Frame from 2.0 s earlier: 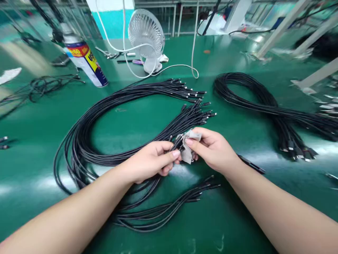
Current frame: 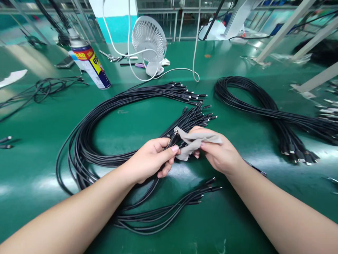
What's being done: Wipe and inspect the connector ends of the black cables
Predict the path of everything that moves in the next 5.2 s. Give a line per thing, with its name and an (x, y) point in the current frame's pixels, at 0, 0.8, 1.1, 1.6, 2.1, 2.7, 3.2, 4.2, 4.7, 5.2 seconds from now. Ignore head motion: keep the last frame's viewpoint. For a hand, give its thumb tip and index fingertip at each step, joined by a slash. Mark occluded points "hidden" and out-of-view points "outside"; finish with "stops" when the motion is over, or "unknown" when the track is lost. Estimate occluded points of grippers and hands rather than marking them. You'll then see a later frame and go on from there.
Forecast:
grey wiping cloth: (193, 142) (190, 147) (189, 146) (190, 143) (189, 145) (191, 139) (186, 139) (188, 144) (193, 144) (191, 145)
bunch of black USB cables: (175, 143) (176, 146) (174, 145) (175, 144) (176, 144) (174, 142) (172, 144) (175, 150) (175, 149) (173, 146)
left hand: (185, 147)/(176, 155) (190, 154)/(179, 157) (189, 150)/(177, 155) (189, 149)/(176, 155) (184, 148)/(174, 158) (179, 148)/(173, 157) (180, 145)/(175, 160) (185, 154)/(180, 170) (185, 153)/(177, 164) (181, 149)/(173, 160)
right hand: (196, 140)/(187, 138) (180, 152)/(184, 149) (184, 149)/(184, 145) (194, 139)/(188, 145) (198, 141)/(193, 149) (201, 137)/(199, 145) (185, 139)/(184, 146) (185, 147)/(187, 149) (187, 147)/(191, 144) (186, 144)/(184, 148)

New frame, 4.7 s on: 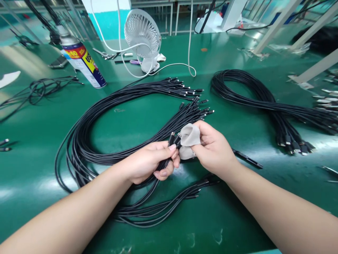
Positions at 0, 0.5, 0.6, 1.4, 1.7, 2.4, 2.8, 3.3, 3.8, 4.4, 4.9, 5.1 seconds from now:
grey wiping cloth: (189, 139) (187, 139) (186, 138) (187, 142) (185, 144) (188, 142) (187, 143) (191, 139) (195, 139) (195, 135) (196, 130) (191, 130)
left hand: (181, 148)/(173, 159) (177, 144)/(169, 155) (176, 143)/(168, 156) (183, 147)/(175, 154) (182, 146)/(171, 153) (185, 147)/(175, 154) (186, 152)/(178, 157) (183, 150)/(175, 158) (186, 158)/(181, 165) (185, 154)/(173, 156) stops
right hand: (183, 141)/(187, 139) (181, 139)/(180, 143) (181, 140)/(180, 144) (179, 146)/(182, 142) (178, 147)/(176, 150) (181, 146)/(183, 143) (180, 146)/(184, 143) (186, 138)/(188, 144) (202, 141)/(190, 148) (194, 136)/(190, 141) (194, 128)/(191, 129) (189, 127)/(184, 127)

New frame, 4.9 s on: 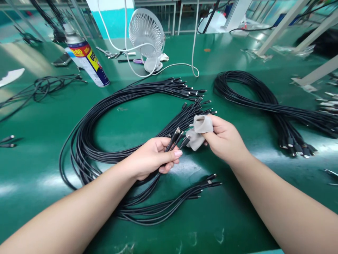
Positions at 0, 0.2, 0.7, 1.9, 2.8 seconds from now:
grey wiping cloth: (199, 131) (194, 130) (187, 142) stops
bunch of black USB cables: (175, 142) (176, 143) (182, 148) (171, 142) (170, 144)
left hand: (190, 154)/(176, 155) (189, 155)/(177, 158) (195, 166)/(187, 169) (193, 166)/(176, 157) (181, 160)/(168, 157)
right hand: (197, 128)/(194, 130) (192, 127)/(187, 128) (180, 152)/(183, 149) (177, 153)/(176, 153) (178, 150)/(181, 151)

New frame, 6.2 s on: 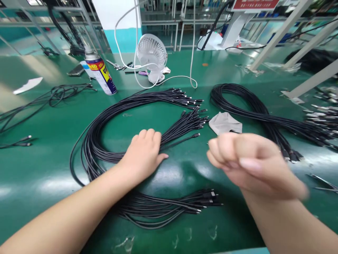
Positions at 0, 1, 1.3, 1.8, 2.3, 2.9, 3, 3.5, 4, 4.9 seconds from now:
bunch of black USB cables: (182, 126) (170, 111) (171, 115) (189, 129) (209, 127) (204, 142) (204, 145) (209, 157) (208, 156) (189, 136)
left hand: (168, 157)/(164, 147) (155, 132)/(154, 137) (158, 132)/(154, 139) (166, 142)/(161, 150) (169, 152)/(161, 157) (203, 177)/(193, 184) (203, 174)/(191, 184) (215, 177)/(199, 186) (216, 172)/(205, 183) (197, 150)/(190, 160)
right hand: (235, 160)/(247, 173) (193, 131)/(199, 138) (174, 151)/(167, 139) (183, 145)/(181, 121) (216, 113)/(203, 113) (194, 145)/(173, 142) (195, 148)/(178, 134) (243, 118)/(217, 117) (230, 117)/(204, 126) (189, 138)/(198, 150)

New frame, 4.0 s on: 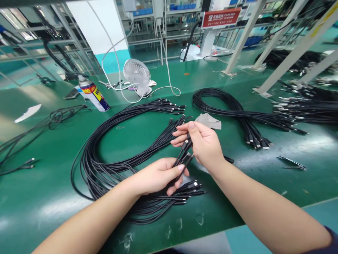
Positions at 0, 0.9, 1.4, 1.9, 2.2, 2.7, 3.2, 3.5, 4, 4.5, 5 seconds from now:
bunch of black USB cables: (184, 153) (170, 139) (171, 140) (168, 138) (167, 138) (167, 139) (166, 138) (164, 138) (168, 141) stops
left hand: (190, 165)/(187, 176) (176, 149)/(174, 159) (177, 153)/(171, 163) (173, 151)/(171, 162) (174, 153)/(172, 159) (172, 153)/(171, 166) (173, 151)/(173, 158) (171, 149)/(173, 154) (172, 156)/(174, 164) (172, 157)/(174, 167) (174, 154)/(173, 167)
right hand: (188, 120)/(178, 129) (167, 140)/(179, 150) (175, 136)/(179, 143) (165, 149)/(168, 149) (166, 143)/(170, 145) (167, 141)/(168, 145) (166, 140)/(171, 145) (164, 143)/(169, 147) (169, 137)/(169, 138) (169, 138)/(165, 141) (165, 144)/(162, 145)

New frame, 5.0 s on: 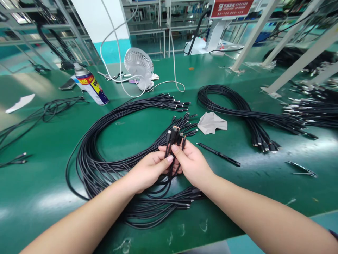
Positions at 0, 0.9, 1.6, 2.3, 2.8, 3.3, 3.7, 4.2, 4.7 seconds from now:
bunch of black USB cables: (173, 143) (180, 154) (176, 158) (170, 149) (168, 147) stops
black pen-like tool: (219, 155) (219, 155) (219, 155) (205, 148) (201, 146) (191, 142) (191, 142) (182, 146) (183, 149)
left hand: (181, 157)/(178, 169) (188, 167)/(186, 175) (192, 163)/(188, 176) (181, 151)/(180, 165) (178, 149)/(182, 155) (179, 147)/(181, 162) (179, 147)/(179, 158) (176, 147)/(179, 153) (178, 147)/(179, 159)
right hand: (169, 144)/(165, 144) (184, 134)/(177, 131) (171, 150)/(163, 146) (181, 135)/(170, 132) (201, 145)/(203, 147) (176, 142)/(180, 146) (176, 141)/(180, 144) (186, 147)/(176, 148) (185, 150)/(176, 149)

